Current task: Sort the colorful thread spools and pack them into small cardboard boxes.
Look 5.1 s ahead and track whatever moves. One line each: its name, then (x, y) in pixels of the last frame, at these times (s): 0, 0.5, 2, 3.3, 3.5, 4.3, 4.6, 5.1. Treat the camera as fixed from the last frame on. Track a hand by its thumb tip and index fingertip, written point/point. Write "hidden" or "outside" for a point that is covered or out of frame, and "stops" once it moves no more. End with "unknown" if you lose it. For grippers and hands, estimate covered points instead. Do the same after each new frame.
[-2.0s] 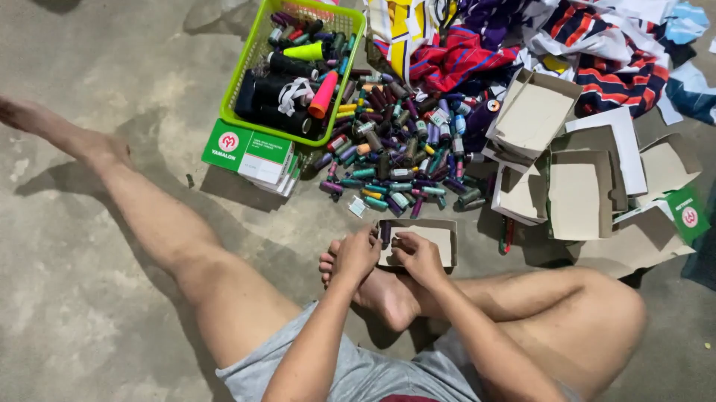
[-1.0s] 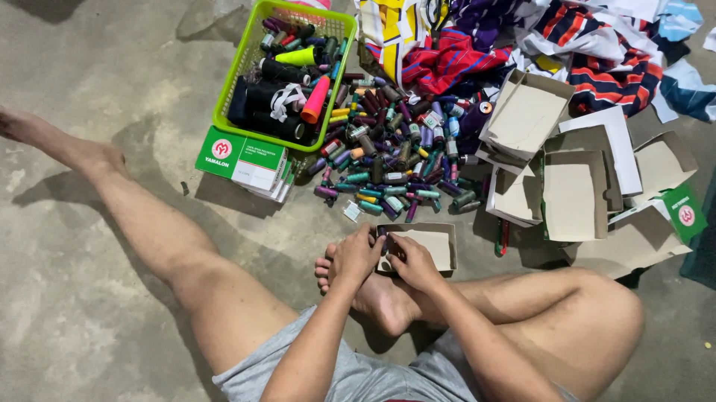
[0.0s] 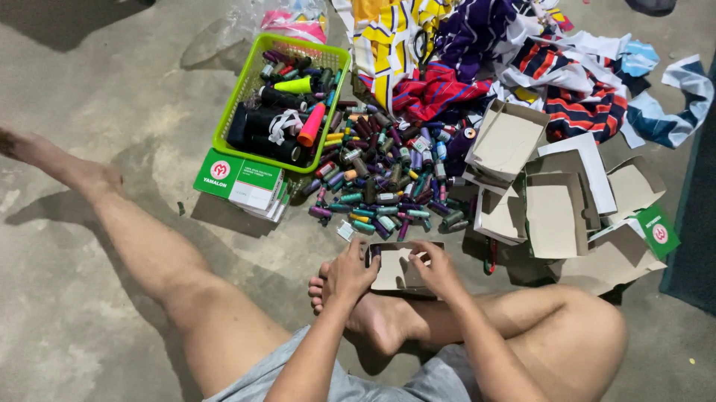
purple thread spool: hidden hidden hidden (394, 252) (388, 251) (381, 262) (386, 263) (378, 255)
left hand: (378, 259)/(366, 245) (371, 250)/(372, 242) (385, 233)/(371, 238) (378, 259)/(366, 248) (377, 258)/(366, 247) (372, 259)/(369, 252) (370, 256)/(368, 252) (380, 256)/(367, 248)
right hand: (409, 254)/(409, 241) (442, 252)/(441, 233) (439, 263)/(442, 249) (402, 263)/(404, 250) (399, 265)/(400, 246) (394, 270)/(387, 260) (396, 271)/(394, 252) (390, 269)/(382, 255)

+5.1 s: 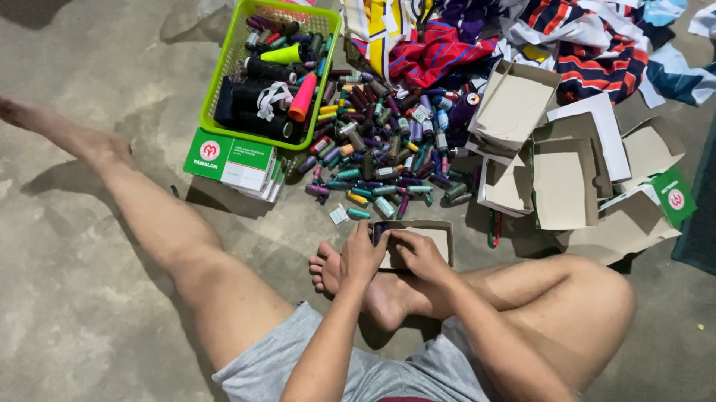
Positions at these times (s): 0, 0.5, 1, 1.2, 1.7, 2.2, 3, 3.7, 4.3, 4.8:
small open cardboard box: (413, 246) (414, 250) (412, 251) (413, 247) (414, 245) (417, 247) (420, 233) stops
magenta-purple thread spool: hidden hidden (422, 220) (413, 244) (395, 240) (396, 240) hidden hidden hidden (407, 220)
left hand: (387, 233)/(373, 225) (386, 237)/(371, 223) (377, 234)/(375, 228) (376, 232)/(373, 227) (377, 235)/(375, 224) (377, 234)/(376, 223) (406, 203)/(410, 201) (399, 197)/(404, 190) (431, 201)/(435, 195) (427, 191)/(432, 186)
right hand: (398, 246)/(389, 232) (406, 222)/(403, 212) (415, 222)/(418, 214) (407, 252)/(407, 243) (398, 250)/(397, 228) (404, 248)/(401, 232) (436, 218)/(434, 210) (430, 211)/(427, 205) (438, 200)/(436, 190) (459, 189)/(455, 187)

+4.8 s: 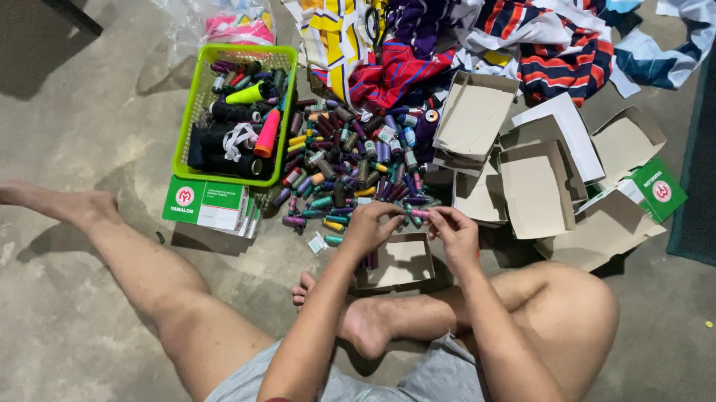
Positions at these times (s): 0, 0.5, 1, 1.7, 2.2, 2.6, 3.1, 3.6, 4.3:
pink thread spool with green tip: (417, 213) (449, 199) (480, 192) (421, 220) (422, 219) (419, 222) (504, 199) (504, 207) (395, 199)
left hand: (399, 218)/(403, 212) (365, 185)/(367, 181) (338, 197)/(343, 170) (430, 232)/(424, 205) (422, 230)/(425, 225) (420, 224)/(425, 215) (401, 223)/(406, 223) (384, 210)/(385, 179) (380, 196)/(390, 189)
right hand: (432, 211)/(429, 209) (464, 202)/(465, 199) (488, 199)/(489, 197) (434, 221)/(430, 220) (439, 221)/(430, 233) (428, 228)/(428, 211) (511, 202)/(495, 210) (525, 203)/(503, 216) (464, 238)/(496, 224)

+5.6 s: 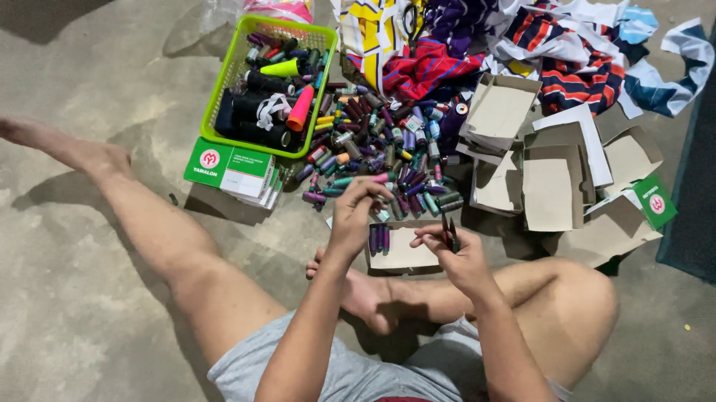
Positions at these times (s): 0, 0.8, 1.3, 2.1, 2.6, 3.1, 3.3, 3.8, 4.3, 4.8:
pink thread spool with green tip: (381, 179) (423, 234) (414, 227) (419, 232) (422, 233) (426, 230) (429, 233) (437, 243) (437, 241) (438, 249)
red and green thread snips: (450, 232) (420, 270) (425, 259) (427, 262) (427, 261) (429, 267) (427, 270) (431, 282) (463, 254) (491, 229)
left hand: (369, 193)/(390, 196) (416, 235)/(432, 234) (402, 228)/(424, 226) (402, 225)/(430, 217) (407, 227)/(431, 219) (408, 234)/(433, 232) (410, 234)/(435, 233) (424, 242)/(444, 244) (421, 242)/(439, 246) (419, 242)/(435, 253)
right hand: (424, 235)/(417, 229) (409, 264)/(398, 259) (436, 262)/(419, 271) (421, 270)/(433, 259) (422, 270)/(435, 262) (418, 269)/(423, 258) (416, 276)/(417, 264) (417, 285)/(415, 278) (457, 267)/(454, 259) (439, 246)/(429, 238)

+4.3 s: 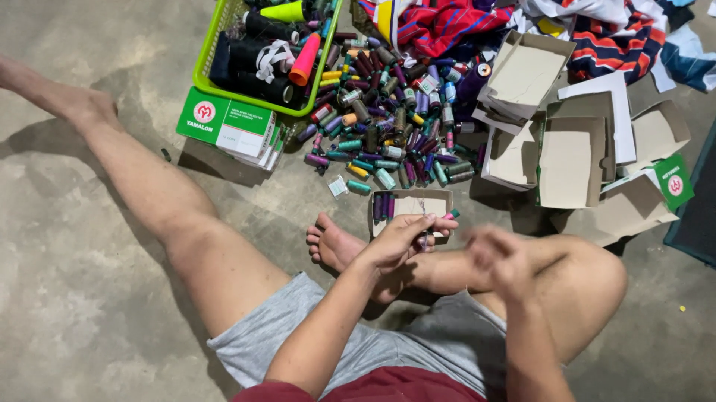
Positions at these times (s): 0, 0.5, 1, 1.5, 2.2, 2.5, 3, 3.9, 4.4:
pink thread spool with green tip: (449, 217) (449, 225) (494, 203) (460, 199) (435, 211) (436, 213) (434, 214) (430, 219) (432, 221)
red and green thread snips: (483, 231) (511, 210) stops
left hand: (431, 217)/(450, 222) (429, 217)/(445, 229) (450, 44)/(410, 8) (466, 205)/(464, 179) (439, 225)/(437, 193) (439, 220)/(438, 206) (437, 224)/(436, 209) (435, 226)/(435, 216) (432, 227)/(433, 215)
right hand: (467, 246)/(464, 236) (450, 222)/(440, 213) (507, 205)/(499, 201) (471, 203)/(467, 199) (444, 221)/(450, 212) (447, 223)/(451, 214) (449, 221)/(440, 218) (446, 224)/(433, 231) (439, 231)/(438, 222)

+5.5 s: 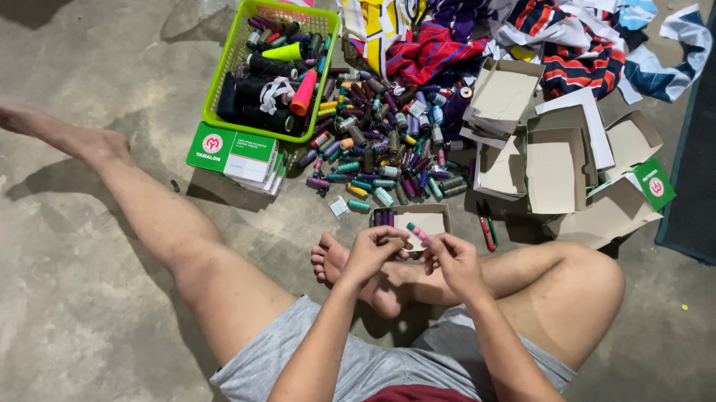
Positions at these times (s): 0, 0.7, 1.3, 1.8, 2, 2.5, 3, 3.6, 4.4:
left hand: (403, 242)/(410, 234) (378, 236)/(372, 222) (382, 236)/(376, 205) (382, 234)/(374, 204) (381, 235)/(373, 204) (388, 237)/(385, 208) (401, 237)/(394, 220) (421, 279)/(420, 272) (423, 266)/(422, 265)
right hand: (430, 238)/(422, 246) (432, 225)/(448, 223) (400, 237)/(398, 224) (393, 236)/(390, 219) (396, 235)/(393, 217) (422, 233)/(415, 208) (384, 275)/(387, 267) (383, 308)/(375, 272) (444, 286)/(429, 275)

